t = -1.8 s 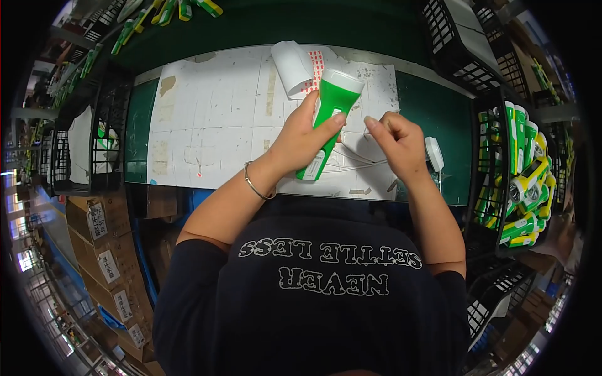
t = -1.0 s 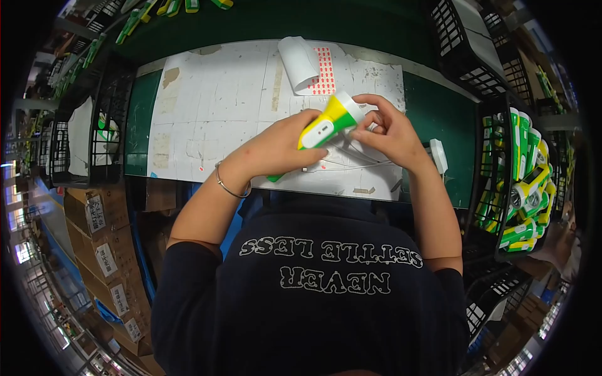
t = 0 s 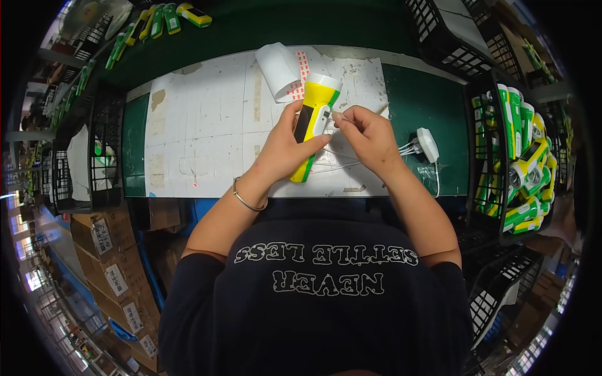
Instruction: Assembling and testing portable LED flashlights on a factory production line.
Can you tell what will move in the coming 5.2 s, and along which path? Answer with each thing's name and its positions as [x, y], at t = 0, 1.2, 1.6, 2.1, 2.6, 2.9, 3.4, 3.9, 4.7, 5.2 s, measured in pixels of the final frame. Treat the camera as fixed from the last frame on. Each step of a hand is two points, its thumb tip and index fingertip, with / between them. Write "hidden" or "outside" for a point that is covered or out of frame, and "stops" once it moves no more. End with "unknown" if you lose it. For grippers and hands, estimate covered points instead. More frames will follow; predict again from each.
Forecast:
green and yellow flashlight: [312, 127] [336, 113] [554, 184] [552, 148] hidden hidden hidden hidden hidden hidden
green and yellow flashlight: [194, 15] [194, 15] [194, 15] [194, 15] [227, 9] [272, 42] [313, 114] [318, 126] [316, 127] [317, 139]
left hand: [328, 141]/[309, 107] [335, 129]/[341, 101] [294, 99]/[305, 92] [234, 29]/[222, 16] [221, 19]/[210, 17] [264, 44]/[278, 33] [312, 85]/[329, 93] [317, 98]/[329, 104] [322, 102]/[326, 91] [330, 153]/[326, 116]
right hand: [336, 122]/[341, 127] [351, 162]/[357, 135] [550, 183]/[545, 197] [549, 159]/[557, 152] [456, 138]/[470, 118] [397, 133]/[401, 109] [362, 164]/[365, 149] [354, 158]/[355, 155] [316, 156]/[344, 158] [342, 142]/[339, 110]

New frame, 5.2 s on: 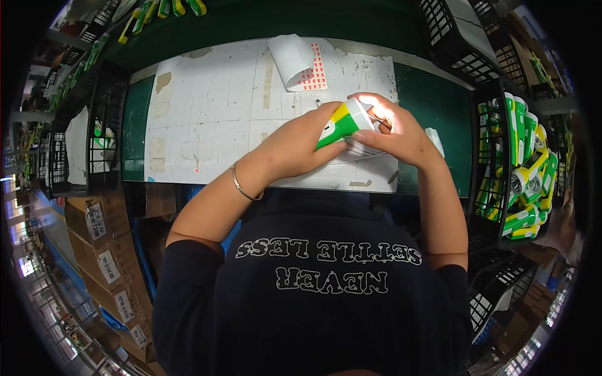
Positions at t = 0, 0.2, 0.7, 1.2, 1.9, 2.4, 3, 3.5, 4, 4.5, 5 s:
green and yellow flashlight: [331, 130] [322, 136] [322, 133] [308, 127] [312, 132] [303, 119] [298, 106] [325, 110] [324, 109] [279, 89] [359, 122]
white multi-head charging cable: [365, 155] [365, 155] [365, 155] [365, 155] [365, 155] [347, 159] [358, 152] [367, 153] [367, 155] [365, 159] [339, 167]
left hand: [340, 146]/[339, 109] [332, 154]/[337, 114] [277, 158]/[279, 135] [270, 158]/[277, 126] [269, 162]/[278, 125] [290, 169]/[301, 111] [302, 159]/[294, 88] [322, 148]/[318, 94] [313, 144]/[315, 89] [285, 109]/[275, 80] [318, 142]/[328, 86]
right hand: [355, 135]/[352, 104] [356, 146]/[351, 107] [375, 153]/[369, 103] [366, 146]/[357, 97] [374, 151]/[368, 97] [319, 127]/[332, 109] [336, 104]/[336, 104] [356, 103]/[353, 106] [349, 108]/[351, 112] [359, 124]/[361, 124] [455, 137]/[435, 82]

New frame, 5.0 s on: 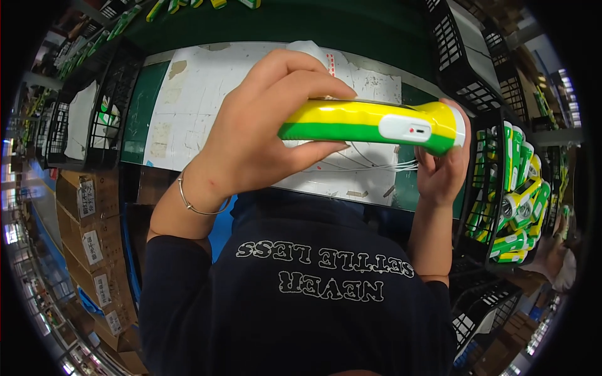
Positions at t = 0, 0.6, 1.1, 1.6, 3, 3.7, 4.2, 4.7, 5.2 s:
green and yellow flashlight: [372, 124] [372, 135] [313, 90] [306, 95] [342, 151] [359, 127] [357, 126] [352, 123] [348, 119]
left hand: [328, 141]/[347, 90] [331, 152]/[343, 109] [272, 83]/[324, 111] [268, 113]/[312, 115] [295, 127]/[348, 164] [307, 160]/[308, 102] [307, 158]/[304, 107] [301, 150]/[298, 97] [314, 158]/[315, 98]
right hand: [454, 150]/[440, 101] [444, 163]/[442, 108] [423, 122]/[412, 96] [402, 117]/[393, 93] [427, 130]/[393, 88] [442, 149]/[425, 96] [438, 147]/[420, 96] [433, 147]/[417, 96] [412, 110]/[383, 86]

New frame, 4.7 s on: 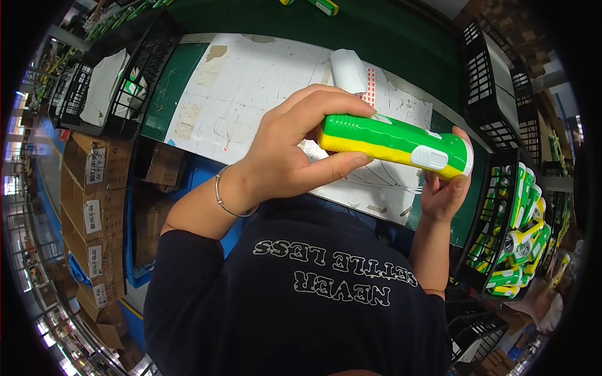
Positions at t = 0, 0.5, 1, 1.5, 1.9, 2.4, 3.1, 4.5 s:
green and yellow flashlight: [397, 144] [392, 139] [325, 65] [334, 76] [343, 79] [341, 77] [335, 76] [346, 78]
thin metal tweezers: hidden hidden hidden [375, 166] [396, 155] [367, 176] [363, 165] [349, 178]
left hand: [350, 160]/[361, 110] [363, 171]/[377, 116] [304, 74]/[339, 84] [319, 94]/[344, 87] [327, 93]/[345, 80] [317, 79]/[364, 80] [314, 77]/[362, 82] [300, 93]/[355, 83]
right hand: [462, 179]/[451, 128] [445, 141]/[421, 112] [388, 145]/[392, 143] [376, 165]/[373, 141] [377, 162]/[385, 117] [364, 182]/[384, 171] [358, 177]/[382, 164] [356, 171]/[362, 199]

